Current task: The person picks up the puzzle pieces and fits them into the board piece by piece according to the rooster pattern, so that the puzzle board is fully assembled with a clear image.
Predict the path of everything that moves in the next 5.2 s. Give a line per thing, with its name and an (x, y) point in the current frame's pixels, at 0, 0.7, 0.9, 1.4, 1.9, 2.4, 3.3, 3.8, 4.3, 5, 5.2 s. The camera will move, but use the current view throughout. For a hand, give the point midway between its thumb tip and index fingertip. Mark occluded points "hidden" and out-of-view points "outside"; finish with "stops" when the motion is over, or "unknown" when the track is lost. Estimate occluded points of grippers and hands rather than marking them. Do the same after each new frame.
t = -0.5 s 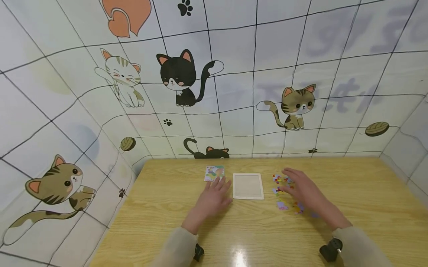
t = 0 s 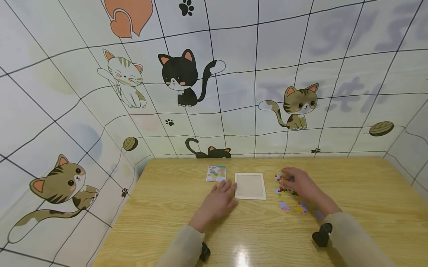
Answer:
rooster head puzzle piece: (280, 178) (280, 178) (280, 178) (279, 179) (279, 178) (280, 178) (267, 173) (249, 179) (242, 180) stops
right hand: (283, 177) (281, 176) (281, 177) (280, 179) (280, 179) (281, 175) (270, 170) (252, 175) (245, 177) stops

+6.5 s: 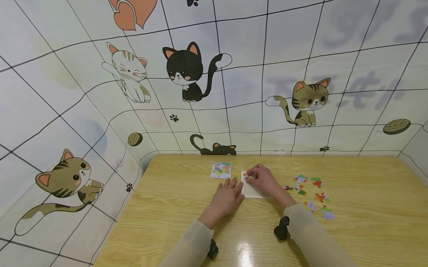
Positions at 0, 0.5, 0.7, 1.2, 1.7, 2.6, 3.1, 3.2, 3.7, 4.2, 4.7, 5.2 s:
light blue puzzle piece: (300, 179) (300, 179) (300, 179) (300, 179) (300, 179) (299, 177) (300, 177) (300, 176) (299, 174) (279, 169) (257, 176) (256, 177)
right hand: (249, 178) (250, 175) (259, 171) (295, 164) (302, 172) (303, 178) (304, 177) (304, 177) (304, 174) (284, 168) (264, 174) (262, 176)

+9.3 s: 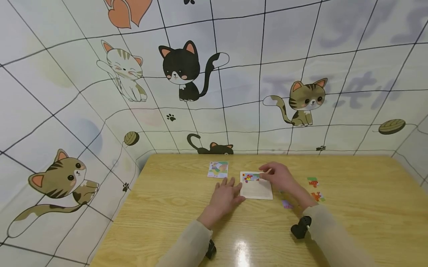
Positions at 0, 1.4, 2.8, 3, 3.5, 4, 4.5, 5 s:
green and red puzzle piece: (313, 182) (313, 181) (276, 175) (268, 176) (264, 176) stops
right hand: (263, 174) (317, 182) (281, 174) (272, 174) (268, 175) stops

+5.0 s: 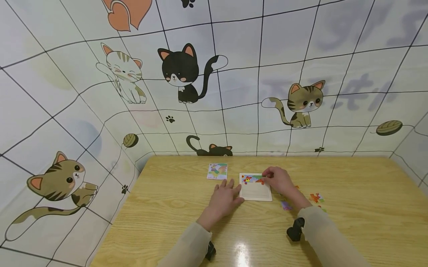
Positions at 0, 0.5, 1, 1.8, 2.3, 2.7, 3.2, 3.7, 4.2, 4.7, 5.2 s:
purple and green puzzle piece: (280, 191) (280, 191) (280, 191) (283, 191) (283, 189) (278, 185) (257, 185) (246, 184) stops
right hand: (266, 178) (265, 178) (280, 178) (286, 191) (286, 190) (282, 185) (262, 184) (252, 184) stops

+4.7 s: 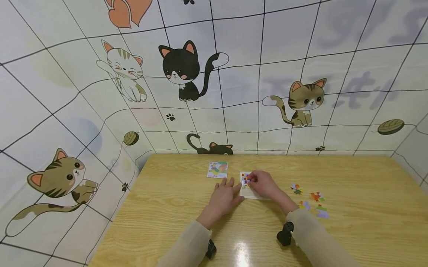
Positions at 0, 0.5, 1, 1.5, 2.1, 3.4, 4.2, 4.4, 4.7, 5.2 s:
right hand: (251, 182) (251, 183) (250, 185) (249, 186) (250, 185) (302, 184) (298, 188) stops

